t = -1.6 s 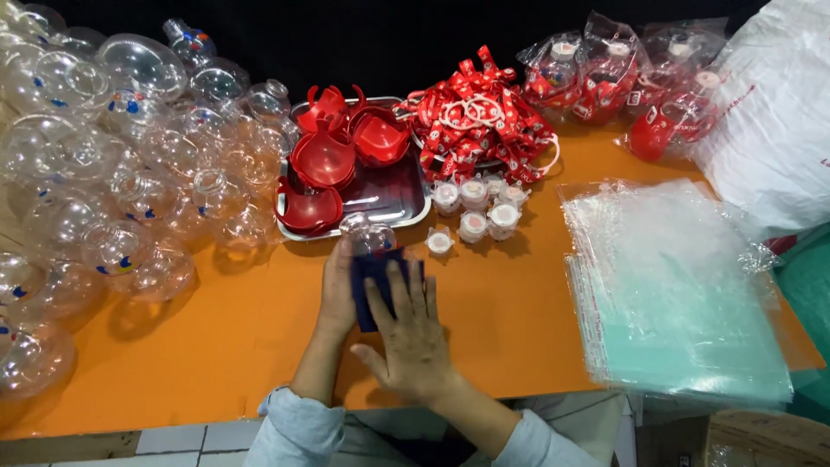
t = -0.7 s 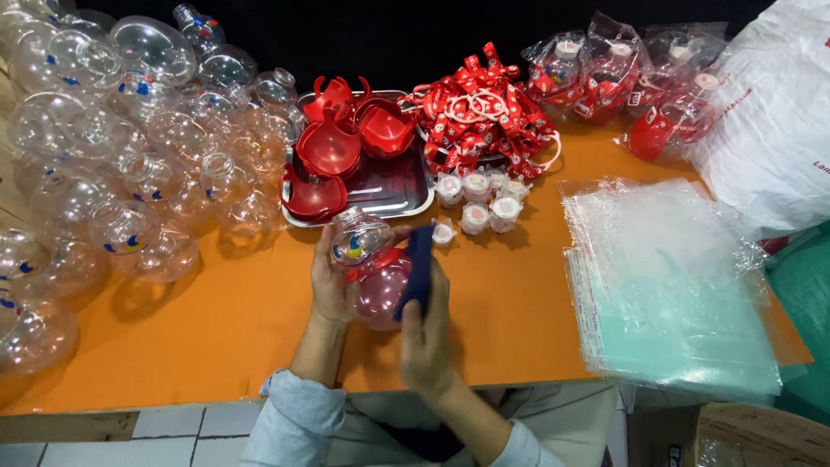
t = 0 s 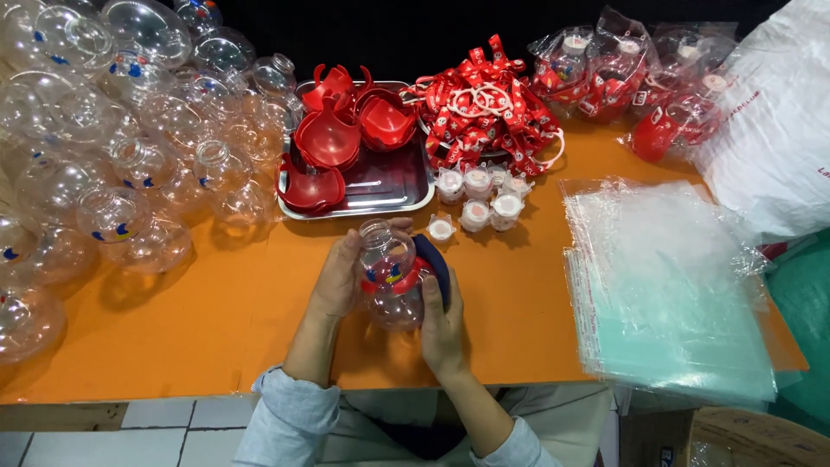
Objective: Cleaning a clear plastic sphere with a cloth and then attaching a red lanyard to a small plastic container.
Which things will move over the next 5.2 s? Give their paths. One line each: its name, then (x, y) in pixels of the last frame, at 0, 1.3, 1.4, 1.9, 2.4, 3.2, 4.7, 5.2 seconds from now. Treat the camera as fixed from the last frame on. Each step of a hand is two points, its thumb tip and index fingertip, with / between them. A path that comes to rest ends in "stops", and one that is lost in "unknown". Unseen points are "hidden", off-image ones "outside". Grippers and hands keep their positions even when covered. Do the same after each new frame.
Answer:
clear round plastic bottle with red collar: (392, 276) (384, 264) (385, 265) (385, 261) (387, 254) stops
navy blue cloth: (434, 267) (455, 275) (456, 277) (461, 278) (470, 273) stops
red printed lanyard with pale ring: hidden hidden hidden hidden hidden (499, 107) (514, 248) (480, 268)
left hand: (354, 227)/(405, 228) (357, 231)/(386, 231) (354, 227)/(388, 230) (339, 226)/(377, 223) (368, 229)/(366, 190) (506, 153)/(495, 114) (499, 227)/(501, 220) (410, 302)/(422, 322)
right hand: (427, 274)/(411, 259) (420, 315)/(453, 270) (423, 315)/(453, 271) (472, 284)/(469, 271) (494, 165)/(502, 154) (497, 117)/(498, 111) (551, 196)/(527, 192) (572, 198)/(555, 189)

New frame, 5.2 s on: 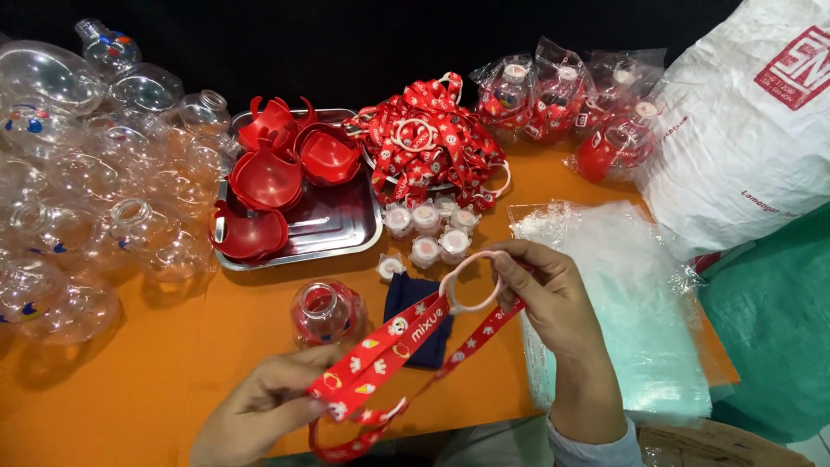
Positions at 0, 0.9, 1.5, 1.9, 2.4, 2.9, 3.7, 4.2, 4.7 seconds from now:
red printed lanyard with pale ring: (409, 345) (370, 371) (346, 353) (300, 360) (338, 376) (306, 366) (356, 375) (401, 330) (373, 340)
left hand: (332, 397)/(347, 414) (303, 351)/(326, 350) (140, 351)/(173, 339) (77, 369)/(104, 342) outside/(208, 419) (131, 388)/(134, 349) (333, 369)/(357, 320) (269, 376)/(282, 341) (226, 379)/(223, 382)
right hand: (501, 261)/(486, 250) (432, 364)/(419, 325) (488, 312)/(480, 288) (459, 335)/(443, 308) (465, 317)/(458, 303) (459, 329)/(459, 319) (405, 346)/(401, 347) (563, 252)/(545, 269) (525, 273)/(506, 279)

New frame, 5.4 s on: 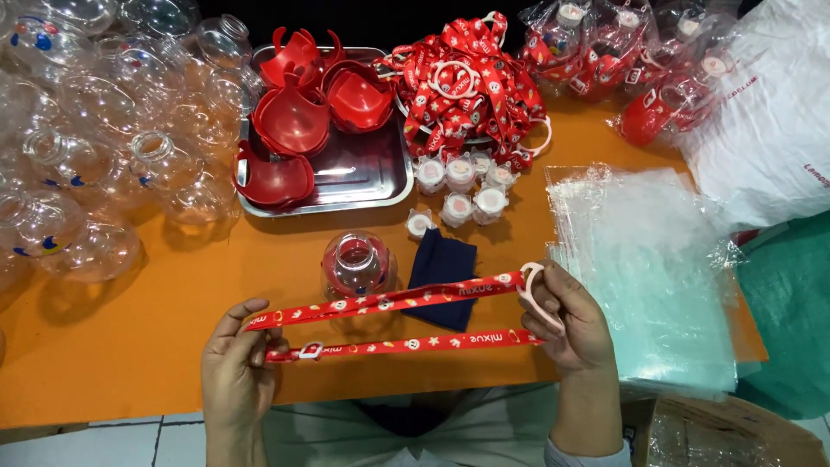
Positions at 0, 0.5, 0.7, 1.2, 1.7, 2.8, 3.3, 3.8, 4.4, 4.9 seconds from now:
red printed lanyard with pale ring: (402, 319) (414, 320) (410, 327) (393, 351) (378, 349) (363, 338) (368, 336) (366, 339) (366, 337) (360, 334)
left hand: (263, 324)/(266, 306) (266, 336)/(269, 346) (267, 345)/(267, 347) (383, 337)/(383, 350) (368, 327)/(381, 328) (321, 250)/(330, 266) (325, 253)/(328, 270) (321, 265)/(323, 285) (333, 276)/(327, 290) (343, 263)/(339, 284)
right hand: (551, 270)/(536, 273) (554, 262)/(550, 272) (543, 262)/(534, 278) (397, 313)/(389, 318) (393, 302)/(394, 308) (371, 231)/(377, 249) (386, 239)/(389, 253) (386, 244)/(390, 264) (396, 247)/(400, 267) (411, 253)/(394, 247)

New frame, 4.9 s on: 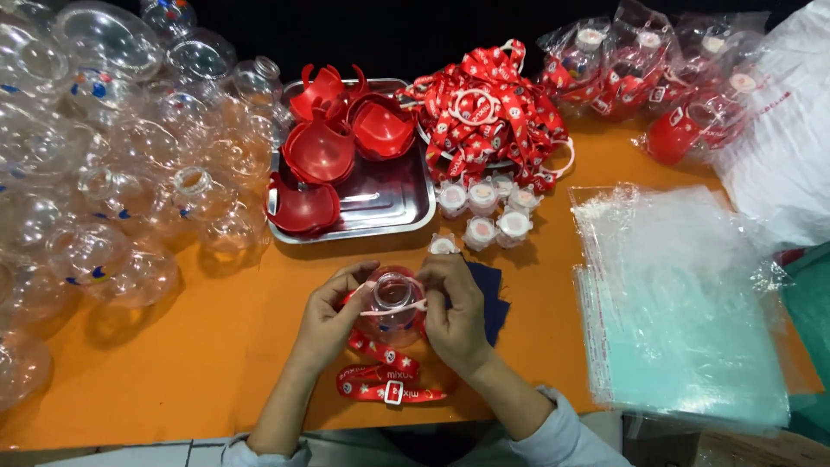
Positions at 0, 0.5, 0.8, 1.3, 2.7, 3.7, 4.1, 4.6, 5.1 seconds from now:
red printed lanyard with pale ring: (386, 362) (386, 365) (389, 366) (386, 366) (397, 367) (401, 367) (408, 362) (411, 362) (390, 366)
left hand: (369, 290)/(365, 311) (370, 290)/(373, 308) (375, 293)/(369, 316) (371, 293)/(367, 317) (371, 300)/(372, 328) (420, 341)/(397, 282) (423, 336)/(395, 285) (427, 331)/(399, 283) (390, 348)/(377, 290)
right hand: (436, 280)/(420, 275) (407, 329)/(416, 294) (413, 315)/(417, 318) (425, 304)/(423, 303) (436, 295)/(438, 304) (442, 287)/(451, 304) (454, 266)/(447, 289) (434, 283)/(442, 301) (408, 355)/(417, 253)

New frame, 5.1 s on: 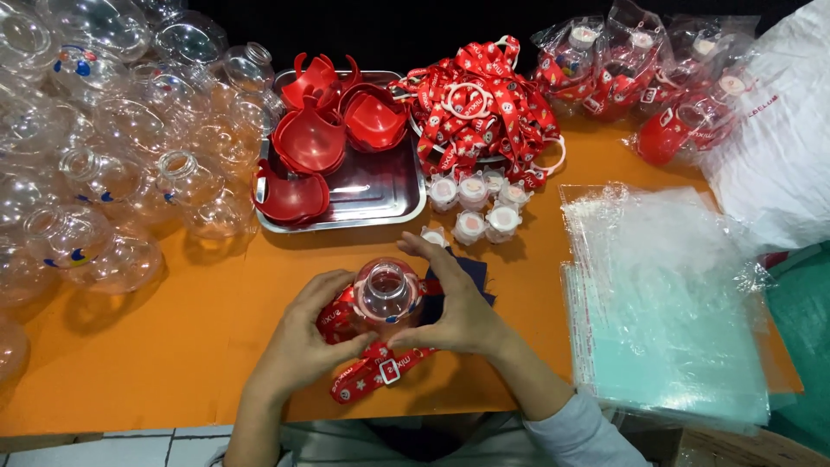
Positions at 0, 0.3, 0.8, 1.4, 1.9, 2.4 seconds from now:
clear round plastic bottle with red collar: (388, 296) (396, 293) (416, 285) (417, 293) (413, 288) (413, 286)
red printed lanyard with pale ring: (375, 353) (365, 343) (307, 332) (288, 337) stops
left hand: (375, 334)/(364, 276) (306, 308)/(337, 285) (204, 314)/(202, 291) (421, 320)/(372, 249) (438, 306)/(396, 248) (438, 302)/(396, 247)
right hand: (393, 342)/(404, 240) (395, 318)/(399, 248) (411, 310)/(422, 238) (460, 261)/(471, 232) (461, 197)/(481, 184) (482, 189)/(488, 163)

